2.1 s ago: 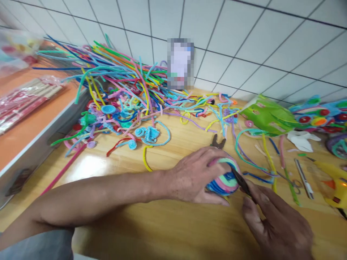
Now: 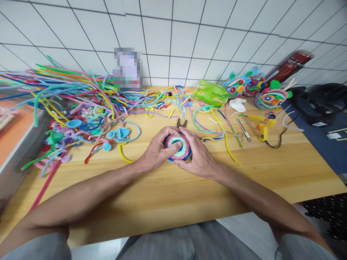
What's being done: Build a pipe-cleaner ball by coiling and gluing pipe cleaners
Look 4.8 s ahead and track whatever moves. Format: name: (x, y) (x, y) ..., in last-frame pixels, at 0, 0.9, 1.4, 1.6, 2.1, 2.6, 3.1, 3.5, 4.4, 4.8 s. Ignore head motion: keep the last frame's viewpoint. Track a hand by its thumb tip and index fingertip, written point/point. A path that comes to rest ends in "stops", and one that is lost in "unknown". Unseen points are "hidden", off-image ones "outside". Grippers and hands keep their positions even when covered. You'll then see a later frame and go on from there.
striped pipe-cleaner ball: (178, 147) (180, 145) (181, 147) (181, 148) (181, 148) (182, 148) (183, 149) (181, 140) (180, 135) (176, 136)
left hand: (182, 144)/(179, 139) (171, 132)/(173, 128) (170, 129)/(166, 130) (170, 128)/(166, 130) (167, 125)/(167, 129) (165, 130)/(161, 126) (166, 128)/(165, 127) (165, 122)/(163, 130) (172, 139)/(178, 139) (177, 146)/(181, 147)
right hand: (174, 160)/(178, 128) (177, 159)/(186, 128) (179, 161)/(186, 130) (178, 161)/(187, 131) (178, 161)/(187, 131) (179, 161)/(187, 131) (180, 162)/(187, 131) (181, 153)/(187, 126) (187, 147)/(183, 134) (183, 143)/(179, 145)

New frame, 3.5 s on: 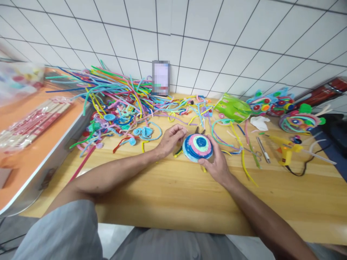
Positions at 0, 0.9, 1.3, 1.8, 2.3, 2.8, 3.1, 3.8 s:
left hand: (189, 129)/(184, 136) (199, 147)/(201, 148) (204, 155)/(204, 156) (207, 161)/(203, 165) (209, 171)/(207, 178) (212, 186)/(203, 181) (211, 180)/(193, 179) (210, 184)/(195, 185)
right hand: (198, 160)/(206, 135) (209, 156)/(207, 144) (205, 153)/(201, 154) (206, 156)/(203, 158) (210, 167)/(207, 167) (242, 156)/(245, 166) (240, 153)/(241, 146) (204, 171)/(199, 169)

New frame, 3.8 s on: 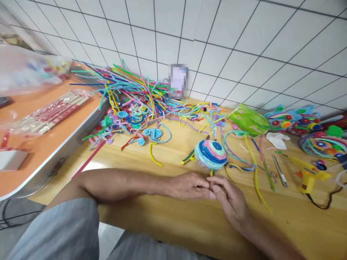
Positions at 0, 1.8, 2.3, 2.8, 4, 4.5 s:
left hand: (220, 202)/(201, 199) (207, 199)/(205, 196) (207, 204)/(205, 200) (207, 215)/(209, 209) (207, 206)/(205, 203) (206, 223)/(228, 217)

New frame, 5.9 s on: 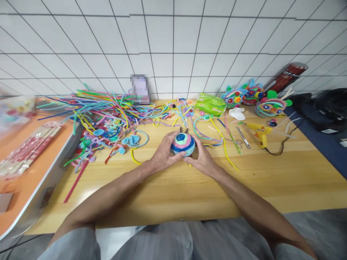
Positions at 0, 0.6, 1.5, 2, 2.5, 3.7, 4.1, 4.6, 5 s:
striped pipe-cleaner ball: (183, 144) (182, 144) (179, 143) (180, 144) (179, 144) (185, 144) (182, 140) (181, 137) (182, 137)
left hand: (185, 154)/(181, 130) (183, 159)/(180, 130) (176, 145)/(180, 131) (176, 146)/(179, 130) (176, 147)/(179, 131) (186, 167)/(179, 131) (184, 150)/(178, 132) (177, 144)/(174, 127) (182, 152)/(177, 127)
right hand: (182, 157)/(189, 134) (181, 157)/(189, 133) (182, 156)/(183, 138) (182, 156)/(182, 141) (183, 156)/(183, 142) (190, 154)/(195, 133) (187, 153)/(191, 132) (184, 148)/(190, 130) (188, 155)/(193, 135)

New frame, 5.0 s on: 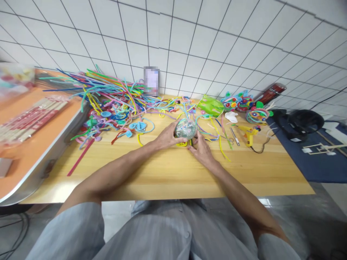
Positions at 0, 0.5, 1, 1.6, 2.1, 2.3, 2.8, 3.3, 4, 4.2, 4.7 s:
striped pipe-cleaner ball: (186, 129) (187, 134) (187, 136) (174, 118) (180, 121) (185, 129) (187, 135) stops
left hand: (186, 140)/(182, 120) (188, 147)/(185, 123) (186, 150)/(182, 123) (164, 111)/(180, 120) (174, 118)/(179, 116) (185, 138)/(182, 120) (189, 147)/(187, 127) (187, 151)/(183, 126) (180, 148)/(183, 127) (182, 152)/(179, 124) (186, 151)/(184, 124)
right hand: (188, 146)/(195, 129) (189, 147)/(197, 128) (190, 148)/(196, 130) (198, 144)/(204, 130) (198, 143)/(201, 133) (195, 146)/(201, 132) (192, 146)/(195, 132) (190, 149)/(196, 131) (190, 145)/(194, 130) (190, 146)/(195, 130) (189, 148)/(196, 130)

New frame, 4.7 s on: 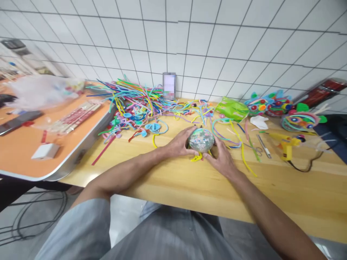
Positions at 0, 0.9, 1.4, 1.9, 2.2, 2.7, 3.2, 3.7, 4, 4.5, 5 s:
light green pipe cleaner: hidden hidden hidden hidden hidden hidden hidden hidden hidden (155, 93) (183, 93)
left hand: (199, 156)/(199, 126) (140, 107)/(147, 108) (151, 100)/(157, 97) unknown
right hand: (204, 153)/(212, 134) (217, 145)/(219, 134) (218, 145)/(220, 134) (218, 145)/(220, 135) (218, 145)/(219, 136) (217, 145)/(217, 138) (216, 145)/(215, 138) (216, 145)/(216, 138) (216, 145)/(216, 138) (215, 145)/(215, 139) (217, 144)/(217, 136)

